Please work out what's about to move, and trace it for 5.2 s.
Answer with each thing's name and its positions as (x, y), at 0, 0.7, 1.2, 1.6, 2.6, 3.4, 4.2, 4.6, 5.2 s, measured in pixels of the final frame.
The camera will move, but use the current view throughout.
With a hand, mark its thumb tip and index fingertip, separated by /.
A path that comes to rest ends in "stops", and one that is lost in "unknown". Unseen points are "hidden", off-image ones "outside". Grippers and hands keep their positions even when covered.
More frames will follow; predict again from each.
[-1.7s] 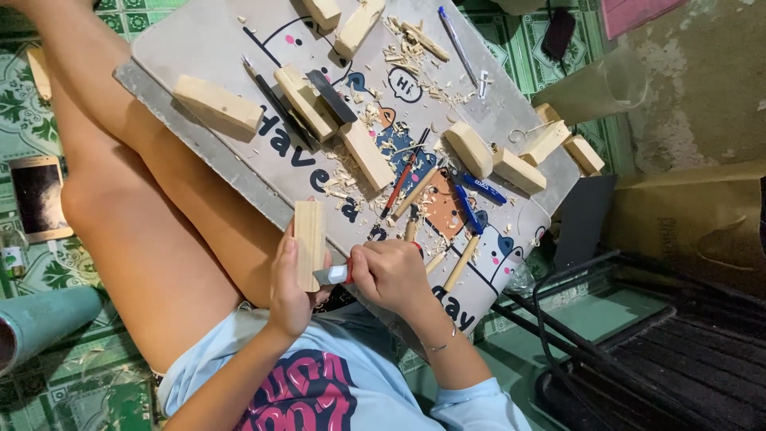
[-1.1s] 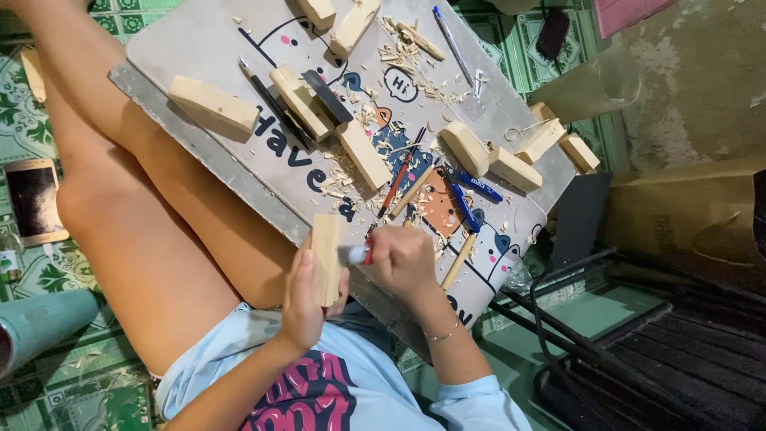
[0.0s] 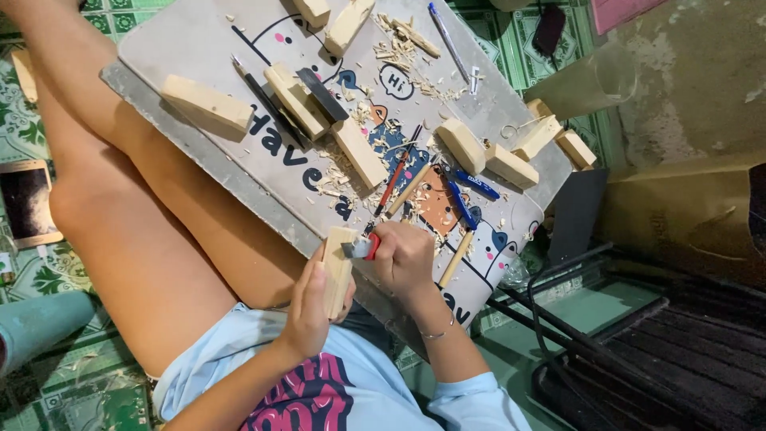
pale wooden block: (337, 272) (348, 280) (321, 254) (320, 252) (350, 276) (324, 254) (315, 242) stops
red utility knife: (372, 247) (383, 231) (355, 263) (353, 264) (386, 229) (354, 260) (376, 238) stops
left hand: (316, 265)/(336, 232) (329, 279)/(348, 246) (300, 249)/(319, 213) (298, 247)/(314, 212) (334, 281)/(357, 252) (301, 250)/(321, 215) (296, 237)/(312, 205) (304, 243)/(308, 205) (329, 258)/(315, 214)
right hand: (384, 236)/(377, 245) (398, 217)/(385, 227) (363, 241)/(365, 266) (362, 247)/(361, 262) (400, 218)/(388, 240) (364, 247)/(363, 261) (392, 217)/(376, 245) (399, 221)/(379, 246) (387, 224)/(373, 242)

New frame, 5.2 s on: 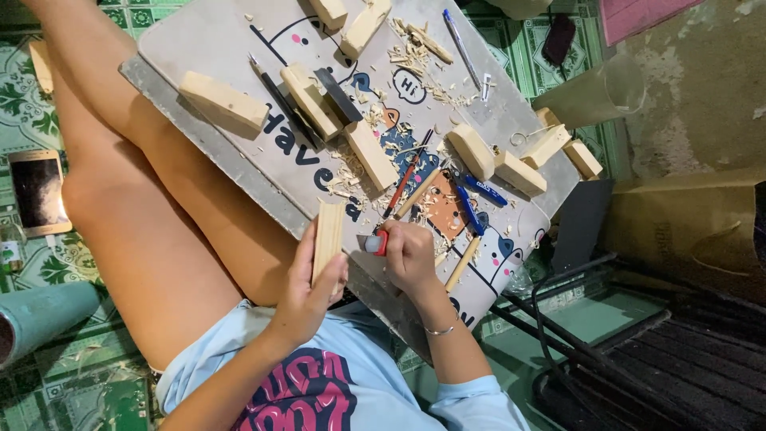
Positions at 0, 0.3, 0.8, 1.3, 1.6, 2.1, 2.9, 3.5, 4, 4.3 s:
pale wooden block: (328, 245) (326, 245) (318, 240) (318, 241) (316, 238) (316, 238) (332, 247) (345, 260) (326, 241) (335, 246)
red utility knife: (381, 243) (372, 251) (372, 264) (348, 281) (345, 284) (346, 285) (353, 280) (410, 231) (350, 279) (356, 275)
left hand: (336, 258)/(324, 214) (310, 247)/(324, 211) (328, 249)/(315, 225) (298, 230)/(318, 206) (292, 230)/(314, 203) (292, 231)/(316, 204) (310, 242)/(329, 212) (327, 251)/(345, 225) (306, 234)/(324, 205) (316, 240)/(334, 212)
right hand: (396, 226)/(381, 243) (382, 234)/(372, 252) (385, 247)/(369, 259) (358, 263)/(360, 276) (353, 265)/(358, 280) (358, 265)/(356, 280) (366, 265)/(362, 277) (428, 220)/(404, 243) (359, 259)/(360, 280) (367, 258)/(363, 274)

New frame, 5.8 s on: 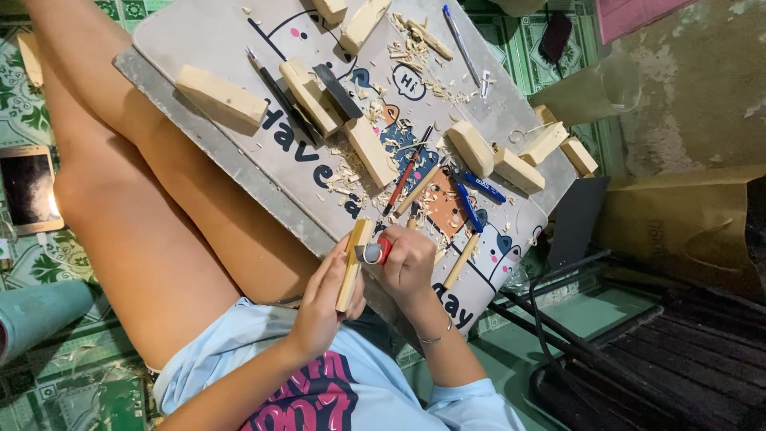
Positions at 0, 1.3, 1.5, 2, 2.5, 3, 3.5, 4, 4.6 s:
pale wooden block: (354, 265) (323, 231) (314, 227) (314, 242) (270, 233) (307, 231) (326, 251) (314, 228) (309, 232)
red utility knife: (382, 250) (383, 222) (380, 228) (385, 231) (394, 223) (378, 248) (384, 264) (377, 241) (354, 254)
left hand: (340, 258)/(360, 229) (303, 225)/(340, 206) (314, 229)/(322, 208) (338, 242)/(325, 233) (314, 234)/(284, 221) (336, 229)/(323, 220) (294, 216)/(344, 230) (295, 216)/(322, 205) (300, 227)/(293, 179)
right hand: (396, 236)/(381, 253) (381, 229)/(380, 208) (364, 231)/(373, 217) (354, 242)/(387, 226) (378, 224)/(391, 214) (338, 267)/(359, 225) (360, 254)/(354, 231) (370, 251)/(369, 222) (334, 274)/(343, 233)

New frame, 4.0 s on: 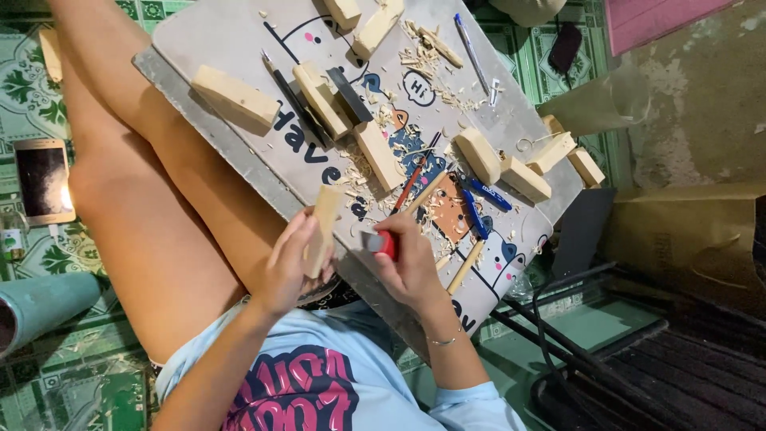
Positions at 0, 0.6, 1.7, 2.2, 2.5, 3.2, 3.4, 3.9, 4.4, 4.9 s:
pale wooden block: (322, 230) (318, 234) (320, 241) (325, 241) (329, 242) (324, 242) (325, 243) (334, 248) (339, 252) (362, 281)
red utility knife: (384, 244) (360, 256) (382, 245) (373, 260) (370, 262) (385, 257) (381, 258) (375, 248) (378, 249) (413, 218)
left hand: (304, 217)/(330, 207) (310, 228)/(305, 181) (303, 228)/(343, 207) (306, 231)/(321, 209) (317, 242)/(320, 205) (326, 254)/(305, 213) (324, 254)/(309, 215) (316, 236)/(333, 200) (322, 244)/(339, 209) (353, 285)/(366, 248)
right hand: (377, 255)/(377, 225) (341, 276)/(351, 236) (371, 257)/(374, 233) (359, 280)/(363, 249) (357, 282)/(362, 251) (373, 278)/(375, 245) (367, 277)/(371, 247) (353, 258)/(373, 236) (355, 258)/(376, 237) (400, 214)/(404, 208)

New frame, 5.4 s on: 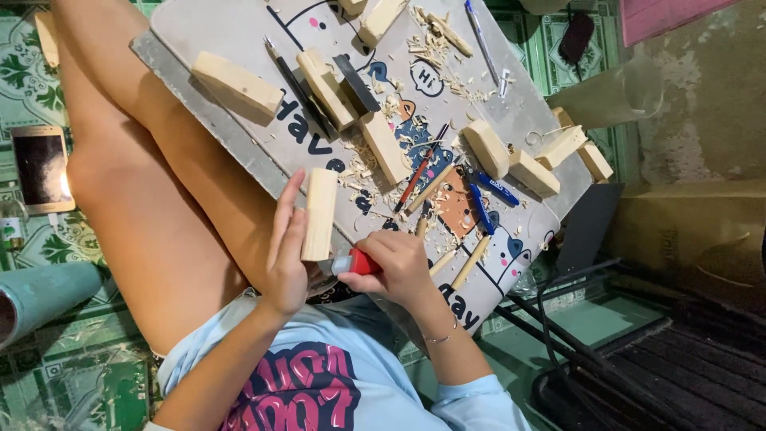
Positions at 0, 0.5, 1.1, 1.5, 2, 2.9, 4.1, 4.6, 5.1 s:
pale wooden block: (320, 214) (334, 223) (317, 219) (326, 224) (358, 257) (326, 217) (344, 246) (319, 221) (323, 228)
red utility knife: (357, 262) (356, 267) (356, 265) (360, 261) (407, 217) (361, 256) (392, 230) (365, 263) (362, 270)
left hand: (296, 207)/(296, 160) (310, 222)/(334, 201) (290, 215)/(313, 194) (300, 222)/(314, 197) (339, 248)/(356, 222) (304, 211)/(316, 181) (322, 232)/(335, 197) (301, 226)/(308, 193) (305, 232)/(309, 198)
right hand: (335, 279)/(358, 253) (336, 282)/(356, 255) (334, 279)/(356, 253) (336, 270)/(360, 247) (387, 220)/(404, 211) (338, 267)/(360, 249) (373, 237)/(387, 225) (346, 279)/(363, 257) (343, 289)/(359, 264)

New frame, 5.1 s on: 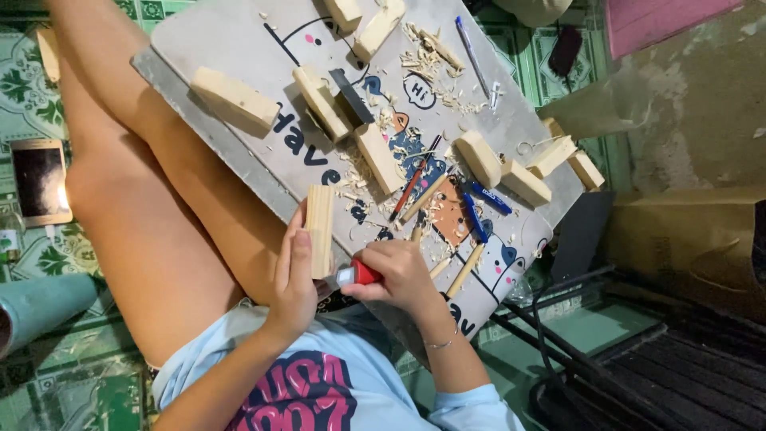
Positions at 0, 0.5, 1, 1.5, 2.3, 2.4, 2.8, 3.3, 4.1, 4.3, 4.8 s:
pale wooden block: (320, 231) (317, 231) (335, 249) (328, 239) (331, 243) (332, 244) (341, 251) (352, 271) (322, 240) (326, 243) (338, 235)
red utility knife: (359, 273) (357, 268) (373, 250) (361, 271) (365, 265) (366, 264) (375, 257) (407, 227) (386, 258) (388, 260) (398, 254)
left hand: (301, 235)/(306, 201) (303, 233)/(302, 196) (320, 250)/(323, 215) (312, 241)/(315, 202) (311, 246)/(322, 207) (313, 246)/(325, 208) (324, 252)/(335, 214) (335, 273)/(346, 235) (341, 255)/(323, 229) (343, 259)/(326, 235) (337, 250)/(334, 221)
right hand: (340, 291)/(356, 267) (336, 290)/(356, 260) (347, 263)/(367, 243) (341, 287)/(359, 264) (341, 281)/(360, 255) (341, 281)/(362, 254) (351, 271)/(369, 247) (397, 229)/(396, 215) (349, 262)/(367, 224) (352, 256)/(363, 235) (370, 241)/(381, 214)

